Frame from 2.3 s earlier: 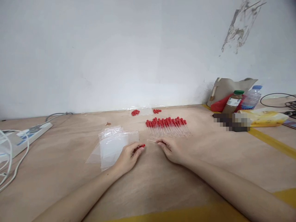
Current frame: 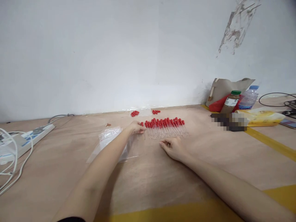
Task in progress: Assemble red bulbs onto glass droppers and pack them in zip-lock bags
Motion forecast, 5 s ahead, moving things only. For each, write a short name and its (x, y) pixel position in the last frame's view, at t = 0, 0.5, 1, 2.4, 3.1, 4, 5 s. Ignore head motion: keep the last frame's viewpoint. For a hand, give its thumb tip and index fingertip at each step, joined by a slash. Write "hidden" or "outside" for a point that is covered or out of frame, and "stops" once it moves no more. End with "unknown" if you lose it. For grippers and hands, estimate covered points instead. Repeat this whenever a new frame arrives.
clear zip-lock bag: (126, 148) (126, 148) (126, 148) (155, 160) (155, 163) stops
right hand: (161, 143)/(160, 146) (162, 143)/(161, 147) (161, 144)/(161, 147) (170, 145)/(171, 145) (172, 164)/(168, 161) (175, 170)/(168, 165) (179, 197)/(160, 176)

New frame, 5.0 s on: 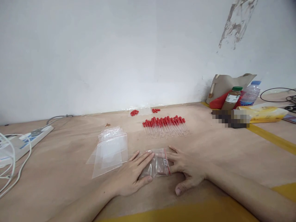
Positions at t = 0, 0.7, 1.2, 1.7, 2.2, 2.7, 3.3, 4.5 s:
clear zip-lock bag: (155, 163) (157, 161) (159, 160) (158, 161) (159, 160) stops
glass dropper with red bulb: hidden hidden hidden (171, 121) (181, 139) (170, 151) (158, 159) (159, 159)
left hand: (151, 178)/(155, 155) (144, 165)/(151, 157) (145, 167)/(151, 156) (145, 167)/(150, 157) (145, 166)/(150, 154) (146, 169)/(149, 152) (146, 169)/(151, 156) (144, 165)/(152, 159)
right hand: (181, 197)/(161, 176) (176, 163)/(174, 163) (168, 122)/(168, 120) (170, 120)/(173, 114) (183, 134)/(185, 129) (178, 153)/(175, 150) (169, 155)/(164, 154) (174, 110)/(175, 110)

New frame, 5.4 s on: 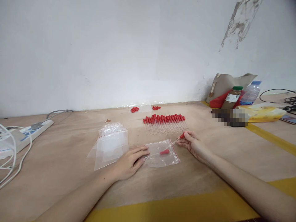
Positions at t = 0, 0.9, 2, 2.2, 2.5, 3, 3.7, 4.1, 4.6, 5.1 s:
glass dropper with red bulb: (177, 141) (158, 151) (156, 147) (156, 147) (156, 147) (156, 147) hidden hidden hidden hidden
glass dropper with red bulb: hidden hidden (167, 121) (172, 115) (189, 128) (179, 138) (157, 147) stops
left hand: (144, 159)/(152, 153) (145, 160)/(152, 150) (145, 160)/(152, 153) (145, 160)/(152, 153) (145, 160)/(152, 155) (145, 160)/(152, 156) (145, 160)/(152, 153) (145, 160)/(150, 156) (145, 160)/(148, 158) (145, 160)/(150, 155)
right hand: (183, 133)/(185, 134) (172, 146)/(168, 147) (164, 118)/(165, 119) (171, 116)/(172, 119) (186, 126)/(191, 119) (180, 136)/(184, 133) (174, 145)/(171, 142) (174, 131)/(174, 131) (163, 123)/(164, 121) (180, 128)/(185, 116)

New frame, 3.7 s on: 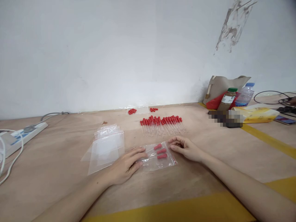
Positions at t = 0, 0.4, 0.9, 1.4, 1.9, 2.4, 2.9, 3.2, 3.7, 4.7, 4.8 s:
glass dropper with red bulb: hidden hidden hidden (180, 130) (166, 148) (156, 154) (156, 155) (156, 155) (156, 155) hidden hidden
glass dropper with red bulb: hidden hidden hidden hidden hidden hidden hidden hidden (162, 125) (171, 147) (171, 148)
left hand: (141, 163)/(149, 156) (141, 163)/(147, 159) (141, 164)/(145, 162) (141, 163)/(147, 158) (142, 163)/(147, 155) (142, 163)/(146, 154) (142, 162)/(147, 155) (142, 167)/(148, 166) (143, 168)/(152, 165) (141, 163)/(149, 159) (142, 164)/(149, 159)
right hand: (171, 147)/(168, 145) (171, 133)/(171, 133) (161, 125)/(161, 123) (177, 130)/(182, 118) (172, 145)/(171, 143) (170, 153)/(168, 147) (171, 144)/(172, 142) (167, 128)/(167, 127) (162, 123)/(165, 116) (177, 139)/(178, 138) (177, 145)/(177, 142)

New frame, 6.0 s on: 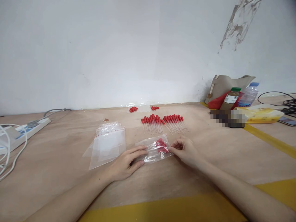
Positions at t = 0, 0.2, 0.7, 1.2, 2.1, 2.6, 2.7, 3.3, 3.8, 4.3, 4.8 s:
clear zip-lock bag: (154, 149) (154, 150) (155, 151) (152, 163) (128, 123) (130, 128) stops
clear zip-lock bag: (108, 149) (108, 149) (108, 149) (108, 149) (108, 149) (108, 149) (108, 147) (154, 167) (153, 155) stops
glass dropper with red bulb: hidden hidden hidden hidden hidden hidden hidden hidden hidden (169, 123) (177, 134)
left hand: (143, 162)/(150, 154) (143, 162)/(150, 154) (143, 163)/(150, 155) (145, 154)/(145, 144) (129, 124)/(131, 121) (114, 142)/(113, 133) (113, 153)/(110, 141) (126, 163)/(136, 158) (149, 168)/(151, 153) (144, 166)/(151, 156) (143, 164)/(149, 153)
right hand: (170, 148)/(172, 150) (170, 149)/(173, 153) (169, 150)/(173, 151) (166, 151)/(164, 140) (169, 147)/(167, 141) (172, 147)/(170, 145) (172, 147)/(170, 146) (172, 146)/(171, 146) (168, 126)/(168, 126) (168, 123)/(170, 126) (174, 132)/(181, 124)

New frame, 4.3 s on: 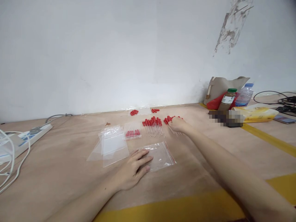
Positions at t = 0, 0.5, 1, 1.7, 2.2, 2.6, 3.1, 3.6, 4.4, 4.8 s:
glass dropper with red bulb: (170, 125) (179, 135) (175, 137) (167, 148) (160, 153) (160, 152) (159, 152) (158, 155) stops
left hand: (148, 167)/(155, 158) (147, 166)/(152, 155) (147, 166)/(151, 149) (148, 167)/(150, 149) (149, 166)/(151, 150) (146, 162)/(149, 154) (146, 162)/(151, 154) (146, 164)/(151, 155) (144, 164)/(146, 160) (144, 165)/(148, 155)
right hand: (169, 125)/(171, 128) (175, 133)/(181, 125) (175, 134)/(180, 133) (172, 150)/(170, 146) (167, 153)/(167, 146) (169, 153)/(170, 145) (167, 152)/(169, 145) (175, 138)/(176, 138) (167, 124)/(168, 122) unknown

